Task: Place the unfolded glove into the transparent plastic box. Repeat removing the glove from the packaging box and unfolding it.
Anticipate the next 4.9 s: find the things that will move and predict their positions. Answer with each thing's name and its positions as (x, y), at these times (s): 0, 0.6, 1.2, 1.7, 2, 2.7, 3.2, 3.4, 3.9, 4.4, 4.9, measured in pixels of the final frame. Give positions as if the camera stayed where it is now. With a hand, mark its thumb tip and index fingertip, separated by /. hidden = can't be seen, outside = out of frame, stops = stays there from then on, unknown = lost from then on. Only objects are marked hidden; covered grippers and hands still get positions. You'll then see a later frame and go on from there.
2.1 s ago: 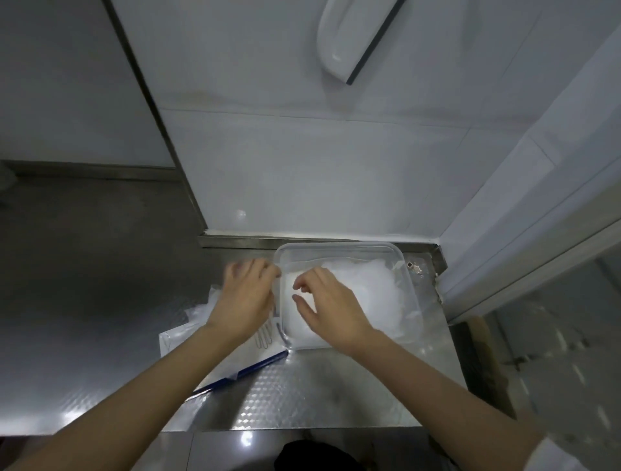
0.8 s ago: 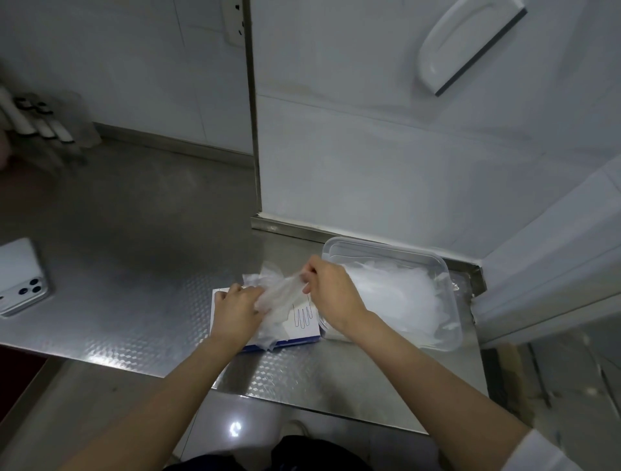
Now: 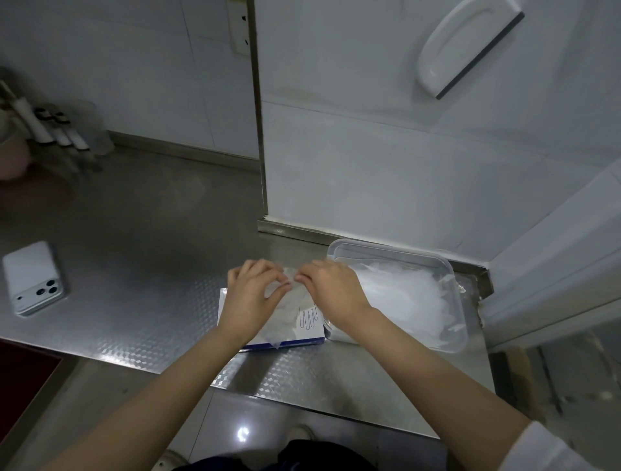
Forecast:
white and blue glove packaging box: (272, 320) (272, 322) (279, 312) (279, 312) (279, 312) (279, 312) (279, 312) (279, 312) (279, 312) (279, 312) (276, 306)
clear disposable plastic glove: (289, 291) (299, 283) (333, 281) (366, 270) (388, 246) (383, 276) (382, 286) (381, 298) (377, 302) hidden hidden
left hand: (292, 282)/(288, 280) (281, 300)/(275, 299) (359, 260)/(360, 241) (359, 230)/(371, 230) (361, 218)/(365, 210) (342, 264)/(362, 269) (360, 304)/(370, 286) (349, 313)/(368, 299) (352, 272)/(367, 264) (295, 272)/(291, 273) (288, 287)/(284, 279)
right hand: (295, 267)/(295, 269) (328, 249)/(322, 260) (345, 223)/(340, 228) (373, 253)/(378, 257) (414, 214)/(422, 216) (373, 307)/(357, 290) (381, 304)/(376, 285) (388, 319)/(385, 297) (394, 273)/(386, 261) (298, 285)/(300, 278) (317, 266)/(308, 271)

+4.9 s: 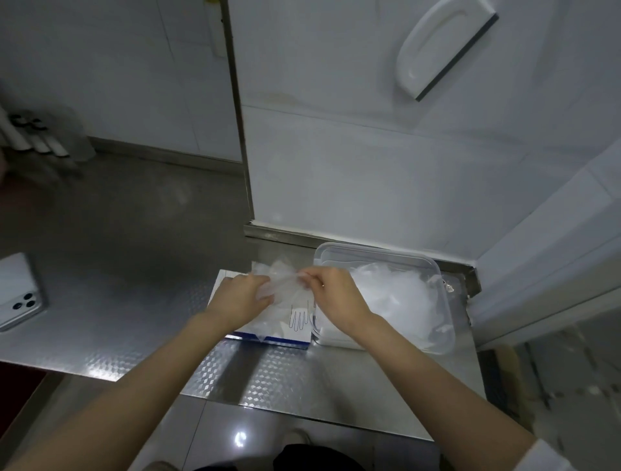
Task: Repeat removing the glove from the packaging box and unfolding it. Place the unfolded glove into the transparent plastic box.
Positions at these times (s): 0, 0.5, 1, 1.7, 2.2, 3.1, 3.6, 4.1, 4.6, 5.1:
clear disposable plastic glove: (283, 289) (300, 267) (312, 268) (317, 255) (383, 257) (357, 277) (360, 278) (372, 278) (365, 285) (364, 299)
left hand: (275, 293)/(271, 285) (272, 302)/(267, 290) (302, 238)/(299, 253) (278, 230)/(277, 245) (280, 291)/(286, 291) (340, 262)/(340, 208) (357, 268)/(355, 262) (358, 257)/(361, 248) (335, 261)/(332, 245) (349, 290)/(358, 272)
right hand: (303, 271)/(294, 277) (344, 241)/(334, 253) (363, 232)/(358, 244) (368, 245)/(365, 249) (417, 214)/(422, 216) (373, 255)/(365, 250) (386, 271)/(375, 256) (397, 268)/(400, 272) (392, 275)/(400, 262) (378, 293)/(373, 276)

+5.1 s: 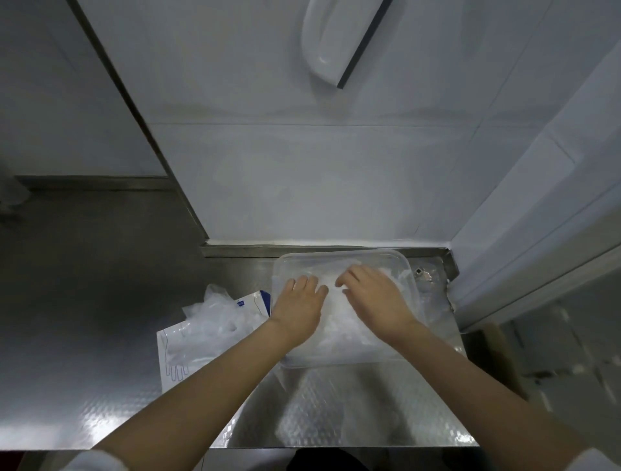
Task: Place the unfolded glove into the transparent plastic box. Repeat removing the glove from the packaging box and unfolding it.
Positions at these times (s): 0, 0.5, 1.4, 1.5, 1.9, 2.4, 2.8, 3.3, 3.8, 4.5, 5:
white and blue glove packaging box: (209, 342) (209, 342) (210, 347) (209, 348) (214, 351) stops
clear disposable plastic glove: hidden hidden (244, 336) (242, 334) (255, 291) (290, 306) (310, 311) (313, 325) (314, 311) (336, 267) (333, 295)
left hand: (317, 302)/(325, 280) (315, 327)/(321, 307) (231, 350)/(231, 324) (230, 350)/(230, 323) (231, 350)/(237, 320) (284, 309)/(268, 276) (273, 293)/(273, 298) (267, 283)/(270, 290) (256, 304)/(268, 287) (296, 223)/(298, 226) (293, 306)/(298, 309)
right hand: (347, 301)/(338, 284) (360, 319)/(351, 294) (266, 323)/(262, 316) (265, 318)/(257, 310) (292, 267)/(285, 270) (309, 285)/(304, 289) (345, 308)/(345, 289) (350, 290)/(351, 256) (329, 271)/(341, 280) (376, 224)/(376, 224) (358, 315)/(352, 308)

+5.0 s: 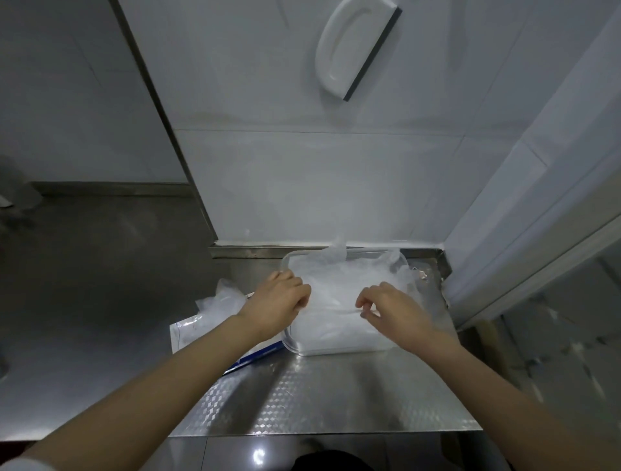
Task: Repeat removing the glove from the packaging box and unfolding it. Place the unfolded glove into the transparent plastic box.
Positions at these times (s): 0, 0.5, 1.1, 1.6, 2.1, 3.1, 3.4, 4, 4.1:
clear disposable plastic glove: (338, 286) (342, 300) (342, 306) (320, 312) hidden hidden hidden hidden hidden
clear disposable plastic glove: hidden hidden hidden hidden (229, 322) (229, 280) (236, 300) (294, 284) (309, 276)
left hand: (301, 296)/(306, 300) (327, 292)/(338, 280) (308, 325)/(329, 295) (288, 288)/(302, 273) (222, 346)/(223, 323) (212, 355)/(224, 328) (240, 295)/(224, 247) (278, 243)/(286, 253) (281, 244)/(286, 254)
right hand: (360, 305)/(355, 300) (346, 303)/(343, 289) (360, 326)/(347, 291) (318, 283)/(310, 277) (250, 343)/(235, 324) (268, 235)/(256, 250) (266, 245)/(263, 261) (316, 277)/(312, 284) (334, 266)/(332, 275)

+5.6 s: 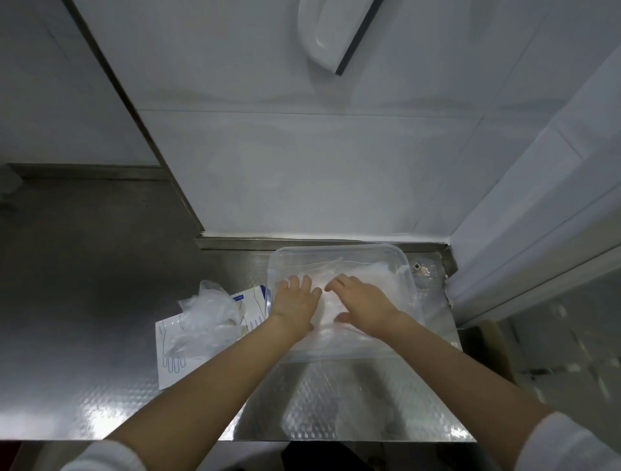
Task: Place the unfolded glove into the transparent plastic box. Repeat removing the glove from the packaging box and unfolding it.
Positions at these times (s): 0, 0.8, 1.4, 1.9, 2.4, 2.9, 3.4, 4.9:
white and blue glove packaging box: (209, 335) (209, 335) (211, 340) (211, 345) (213, 350) stops
clear disposable plastic glove: hidden hidden (211, 316) (211, 324) (212, 322) (210, 327) (209, 330) (245, 291)
left hand: (311, 319)/(315, 281) (297, 287)/(307, 271) (203, 339)/(204, 330) (198, 337)/(194, 341) (213, 335)/(211, 328) (204, 335)/(204, 335) (204, 337)/(208, 334) (264, 266)/(266, 263)
right hand: (333, 311)/(325, 283) (331, 278)/(321, 264) (233, 343)/(220, 327) (235, 317)/(234, 318) (219, 329)/(218, 312) (233, 302)/(240, 317) (215, 308)/(221, 311) (269, 233)/(264, 218)

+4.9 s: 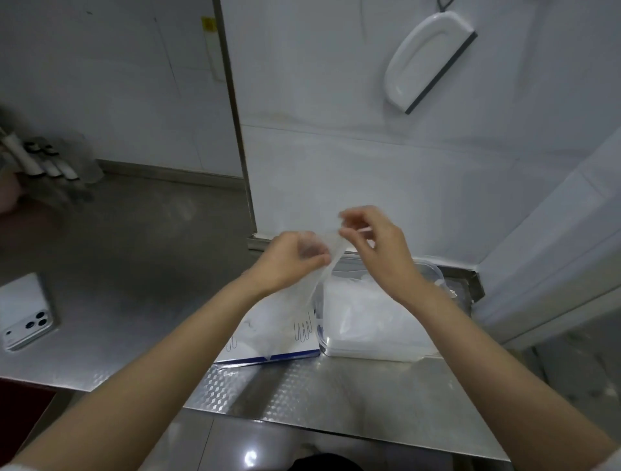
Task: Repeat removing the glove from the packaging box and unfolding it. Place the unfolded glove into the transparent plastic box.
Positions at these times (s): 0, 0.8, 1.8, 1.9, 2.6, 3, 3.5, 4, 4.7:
clear disposable plastic glove: (312, 274) (358, 294) (395, 264) (392, 274) (372, 308) (370, 310) (371, 307) hidden hidden
left hand: (330, 256)/(330, 255) (313, 248)/(312, 248) (367, 251)/(368, 251) (355, 279)/(358, 277) (351, 291)/(365, 282) (342, 328)/(356, 297) (348, 303)/(355, 287) (299, 293)/(298, 275) (272, 321)/(269, 308)
right hand: (340, 228)/(338, 216) (391, 247)/(394, 256) (430, 257)/(418, 255) (417, 289)/(402, 284) (376, 296)/(366, 285) (387, 316)/(379, 295) (388, 305)/(380, 294) (299, 297)/(300, 279) (332, 276)/(325, 286)

